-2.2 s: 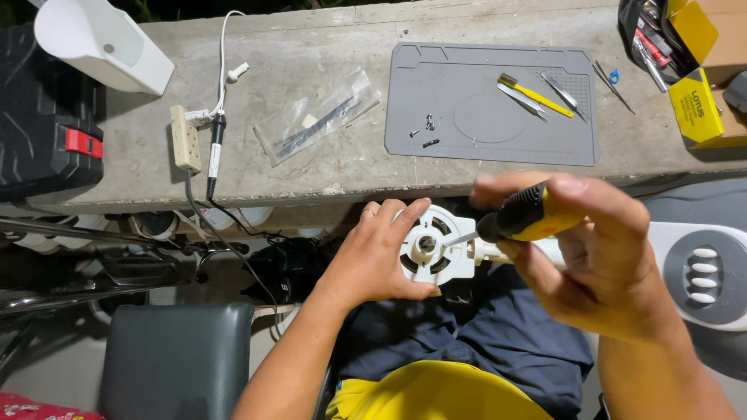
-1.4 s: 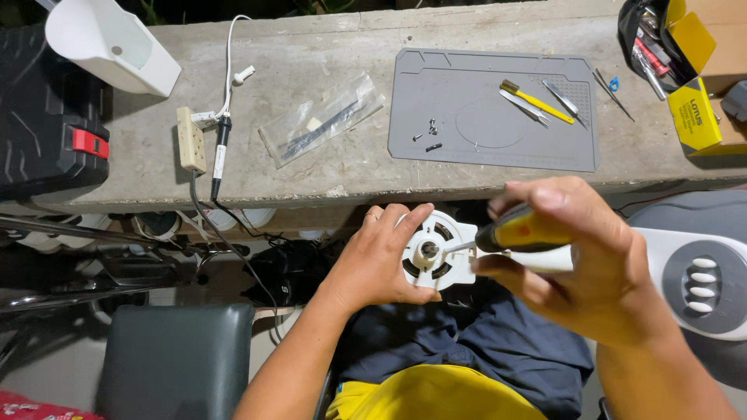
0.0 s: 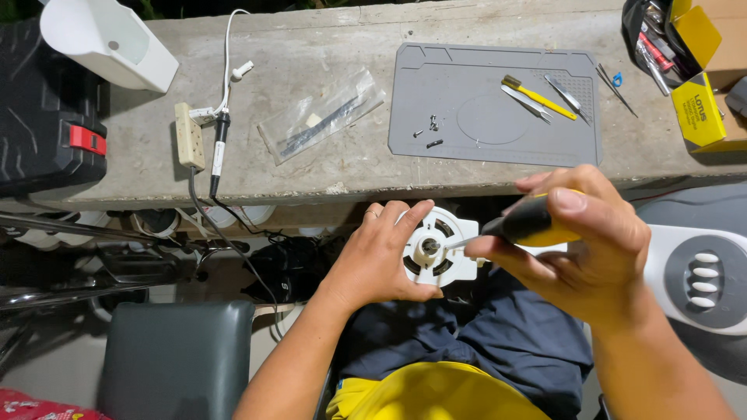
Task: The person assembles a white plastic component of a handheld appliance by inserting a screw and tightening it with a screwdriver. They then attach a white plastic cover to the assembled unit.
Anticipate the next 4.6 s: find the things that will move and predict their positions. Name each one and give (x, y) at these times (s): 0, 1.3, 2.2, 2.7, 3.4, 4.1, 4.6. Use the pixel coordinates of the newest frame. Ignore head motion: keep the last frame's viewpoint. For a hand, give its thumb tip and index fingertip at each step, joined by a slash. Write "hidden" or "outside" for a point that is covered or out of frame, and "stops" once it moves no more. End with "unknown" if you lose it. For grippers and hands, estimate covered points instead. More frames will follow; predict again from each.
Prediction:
yellow and black screwdriver: (517, 224) (516, 219) (502, 250) (503, 245) (505, 244) (512, 240) (538, 114)
right hand: (478, 252)/(555, 198) (480, 261)/(560, 183) (518, 271)/(549, 245) (485, 263)/(549, 230) (476, 264)/(562, 225) (483, 265)/(578, 216) (512, 138)/(522, 80)

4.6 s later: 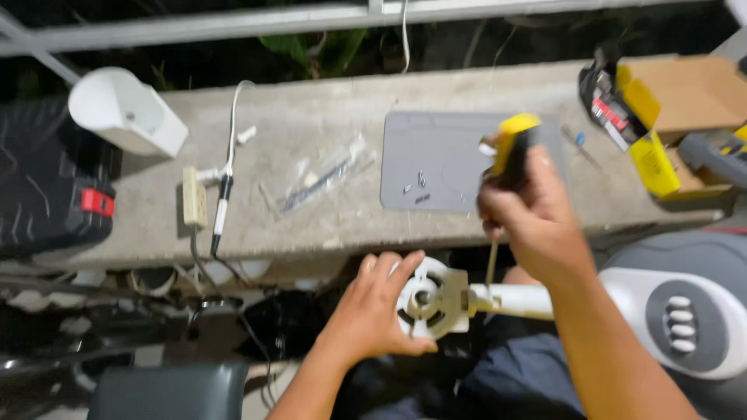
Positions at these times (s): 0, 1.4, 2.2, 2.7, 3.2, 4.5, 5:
yellow and black screwdriver: (507, 175) (421, 234) (396, 262) (403, 254) (404, 250) (441, 214) (433, 243)
left hand: (428, 349)/(421, 254) (434, 345)/(399, 258) (437, 334)/(391, 286) (401, 304)/(394, 294) (404, 293)/(397, 284) stops
right hand: (487, 196)/(490, 147) (419, 258)/(423, 257) (403, 287)/(411, 271) (407, 282)/(411, 262) (403, 279)/(406, 258) (433, 242)/(475, 159) (411, 280)/(460, 208)

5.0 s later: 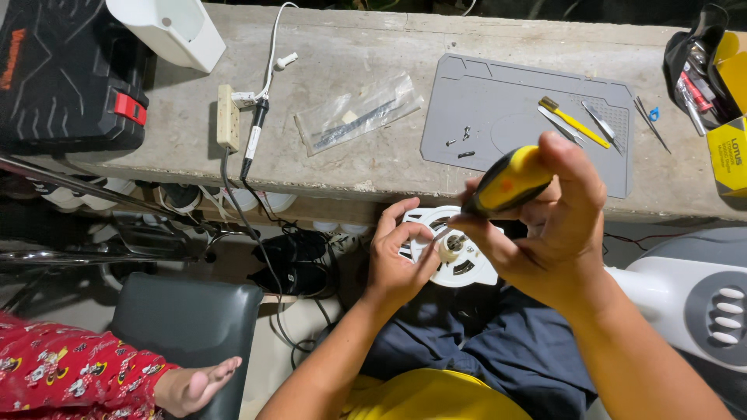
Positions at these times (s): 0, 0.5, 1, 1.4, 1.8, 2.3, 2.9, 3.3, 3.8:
yellow and black screwdriver: (497, 190) (498, 181) (494, 176) (494, 182) (498, 183) (483, 173) (490, 167) (490, 184) (488, 172)
left hand: (434, 247)/(430, 242) (442, 257)/(431, 240) (441, 258)/(429, 242) (442, 257)/(429, 239) stops
right hand: (459, 229)/(548, 149) (461, 213)/(535, 130) (490, 207)/(525, 130) (455, 215)/(518, 136) (451, 223)/(526, 134) (472, 205)/(526, 106) (451, 209)/(465, 176) (445, 218)/(459, 211) (458, 218)/(443, 177)

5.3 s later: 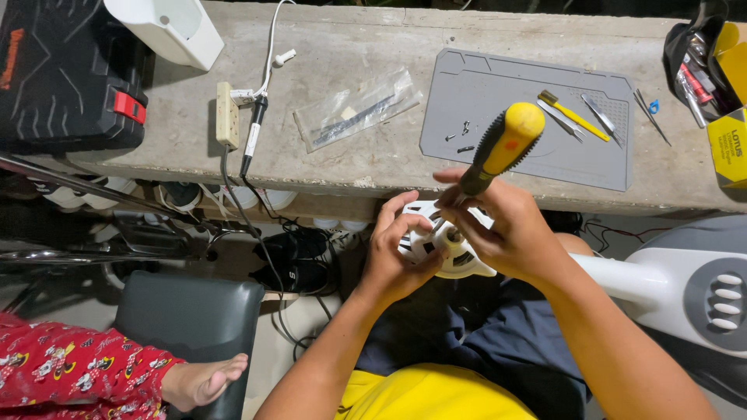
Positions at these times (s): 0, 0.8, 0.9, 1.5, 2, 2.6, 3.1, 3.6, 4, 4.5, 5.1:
yellow and black screwdriver: (490, 159) (496, 150) (488, 146) (485, 166) (481, 182) (483, 187) (654, 168) (588, 180) (565, 195) (555, 186) (558, 184)
left hand: (441, 253)/(426, 231) (440, 231)/(438, 227) (440, 233)/(439, 228) (460, 286)/(443, 223) (459, 283)/(441, 225) (461, 289)/(444, 226) (460, 286)/(450, 224) stops
right hand: (447, 214)/(435, 182) (489, 166)/(568, 68) (481, 168)/(504, 86) (472, 191)/(502, 110) (462, 206)/(493, 153) (479, 209)/(495, 154) (609, 184)/outside (559, 199)/(654, 136) (555, 218)/(609, 162) (525, 213)/(593, 152) (523, 210)/(604, 153)

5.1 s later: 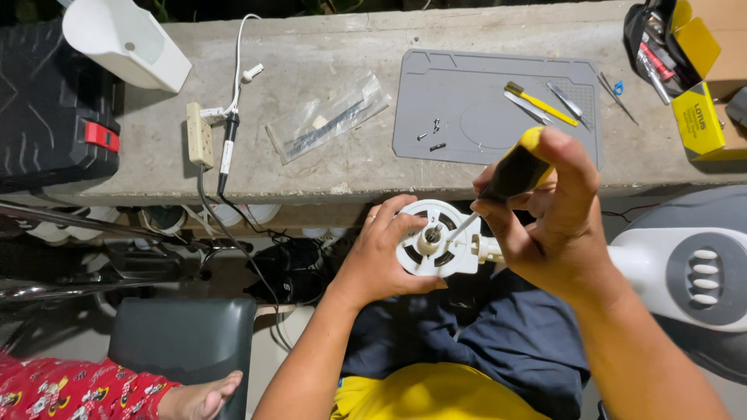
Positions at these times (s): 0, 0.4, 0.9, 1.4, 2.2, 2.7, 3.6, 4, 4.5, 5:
yellow and black screwdriver: (510, 177) (543, 128) (453, 112) (439, 114) (430, 113) (455, 148) (432, 219) (432, 216) (430, 212) (437, 205)
white electric fan with round motor housing: (437, 239) (435, 240) (435, 238) (434, 243) (436, 254) stops
left hand: (443, 284)/(425, 225) (443, 284)/(424, 227) (442, 284)/(423, 225) (443, 289)/(419, 218) (445, 300)/(416, 223) (446, 300)/(417, 222) (443, 300)/(413, 213) (444, 300)/(408, 228) (443, 298)/(422, 227) (444, 291)/(425, 224)
right hand: (484, 205)/(545, 144) (497, 173)/(497, 143) (452, 127)/(452, 132) (444, 132)/(454, 139) (439, 131)/(449, 133) (462, 167)/(466, 173) (445, 239)/(438, 230) (445, 236)/(443, 230) (432, 230)/(452, 230) (454, 225)/(454, 222)

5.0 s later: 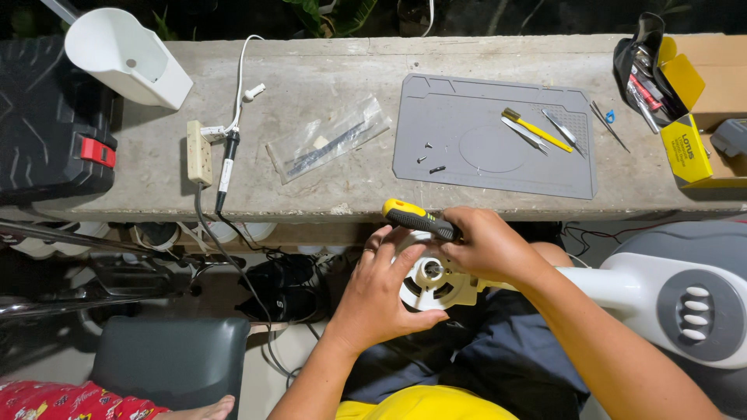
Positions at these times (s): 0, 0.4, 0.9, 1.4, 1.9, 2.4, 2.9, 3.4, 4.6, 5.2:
yellow and black screwdriver: (434, 226) (452, 185) (507, 183) (493, 182) (486, 190) (477, 194) (472, 193) (475, 193) (471, 188) (457, 112)
right hand: (452, 246)/(452, 243) (461, 217)/(444, 192) (473, 215)/(486, 190) (463, 221)/(473, 195) (450, 234)/(459, 205) (458, 223)/(454, 210) (439, 224)/(448, 208) (445, 229)/(430, 196) (444, 221)/(441, 221) (463, 143)/(454, 146)

